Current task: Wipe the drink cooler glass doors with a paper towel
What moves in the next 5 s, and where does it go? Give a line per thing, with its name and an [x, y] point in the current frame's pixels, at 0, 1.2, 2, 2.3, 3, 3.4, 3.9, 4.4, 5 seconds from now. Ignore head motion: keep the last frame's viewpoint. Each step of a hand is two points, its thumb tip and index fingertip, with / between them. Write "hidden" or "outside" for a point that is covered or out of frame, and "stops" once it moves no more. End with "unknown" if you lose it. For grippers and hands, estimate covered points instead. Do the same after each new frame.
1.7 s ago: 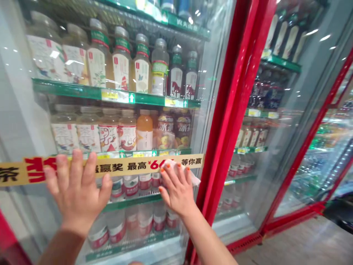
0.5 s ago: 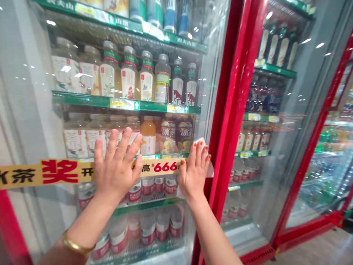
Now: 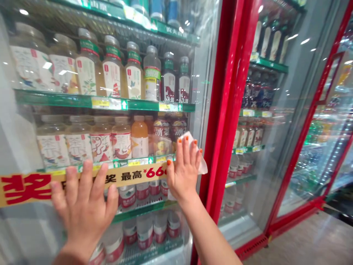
white paper towel: [190, 153] [163, 192] [164, 155] [175, 164] [136, 142] [139, 131] [94, 135] [60, 142] [91, 166]
left hand: [114, 187]/[104, 168] [114, 190]/[103, 172] [98, 199]/[88, 184] [74, 199]/[51, 184] [73, 199]/[48, 184] [71, 201]/[46, 187] [47, 206]/outside [41, 214]/outside [36, 218]/outside
right hand: [170, 163]/[179, 143] [144, 208]/[137, 193] [138, 169]/[141, 147] [149, 178]/[148, 157] [107, 164]/[102, 136] [108, 147]/[105, 116] [61, 163]/[35, 131] [11, 178]/outside [49, 207]/[29, 182]

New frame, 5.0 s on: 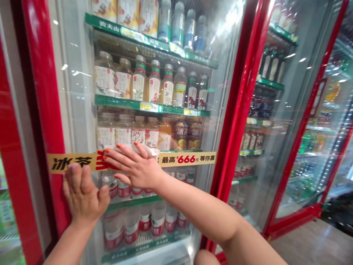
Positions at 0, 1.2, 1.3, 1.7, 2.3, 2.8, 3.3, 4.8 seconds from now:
white paper towel: [141, 152] [212, 149] [211, 153] [212, 153] [183, 180] [185, 187] [196, 187] [170, 182]
left hand: [106, 184]/[86, 170] [155, 157]/[157, 137] [155, 158]/[158, 136] [155, 158]/[157, 138] [154, 169]/[164, 156] [156, 174]/[162, 159] [155, 173]/[164, 158] [129, 197]/[119, 183]
right hand: [118, 176]/[107, 158] [195, 157]/[205, 141] [193, 163]/[204, 148] [194, 157]/[207, 142] [168, 190]/[172, 174] [166, 197]/[173, 176] [193, 192]/[198, 180] [154, 188]/[174, 170]

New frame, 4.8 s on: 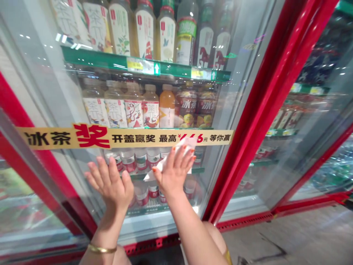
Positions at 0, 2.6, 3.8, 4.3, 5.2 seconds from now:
white paper towel: [171, 162] [203, 164] [206, 143] [213, 145] [211, 132]
right hand: [154, 166]/[175, 149] [197, 164]/[213, 152] [194, 147]/[216, 132] [201, 148]/[224, 133] [200, 139]/[215, 121]

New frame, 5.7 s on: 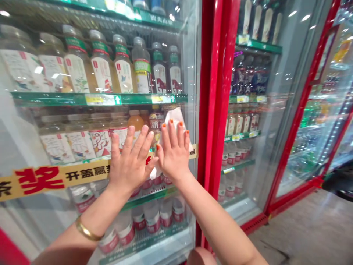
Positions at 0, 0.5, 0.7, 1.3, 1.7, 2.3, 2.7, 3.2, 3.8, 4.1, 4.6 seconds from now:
white paper towel: [174, 136] [153, 141] [160, 160] [128, 132] [105, 160] [64, 141] [53, 148] [153, 142] [156, 167] [165, 172] [155, 190]
left hand: [157, 157]/[154, 134] [128, 172]/[121, 153] [98, 184]/[84, 167] [79, 190]/[58, 173] [60, 197]/[19, 187] [47, 208]/outside [44, 215]/outside [48, 213]/outside [72, 203]/[38, 190] [71, 205]/[37, 192] [69, 209]/[35, 192]
right hand: [159, 153]/[161, 134] [144, 162]/[140, 142] [150, 168]/[144, 150] [114, 158]/[95, 136] [96, 184]/[66, 170] [47, 175]/[11, 153] [43, 184]/[4, 168] [136, 156]/[133, 136] [147, 169]/[154, 153] [156, 174]/[162, 158] [147, 196]/[147, 181]

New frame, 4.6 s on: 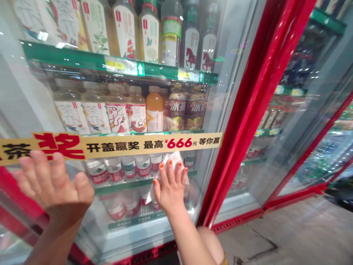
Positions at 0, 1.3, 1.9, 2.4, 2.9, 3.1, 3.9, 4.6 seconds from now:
white paper towel: [170, 174] [181, 182] [203, 152] [194, 115] [190, 112] [193, 128] [169, 121] [98, 62]
left hand: [88, 180]/[56, 159] [159, 156]/[163, 134] [153, 155]/[158, 138] [96, 142]/[58, 113] [120, 130]/[103, 97] [136, 128]/[129, 98] [105, 139]/[87, 110] [81, 144]/[31, 116]
right hand: [160, 178]/[164, 164] [170, 186]/[180, 175] [184, 157]/[198, 142] [174, 130]/[181, 104] [173, 128]/[179, 101] [178, 137]/[182, 114] [157, 137]/[143, 114] [89, 104]/[49, 61]

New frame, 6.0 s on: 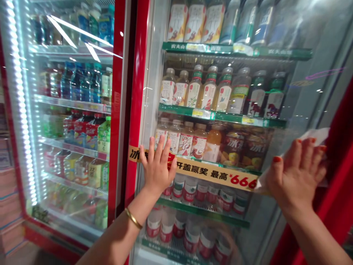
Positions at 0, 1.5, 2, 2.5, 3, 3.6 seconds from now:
white paper towel: [295, 160] [214, 155] [176, 144] [190, 147] [236, 134] [237, 128]
left hand: [174, 158]/[169, 140] [163, 184]/[154, 166] [161, 189]/[146, 170] [161, 191]/[148, 172] [161, 190]/[151, 172] [163, 184]/[158, 169]
right hand: [270, 158]/[296, 138] [190, 169]/[193, 151] [161, 165]/[152, 148] [170, 156]/[163, 137] [208, 144]/[212, 122] [209, 137]/[218, 112]

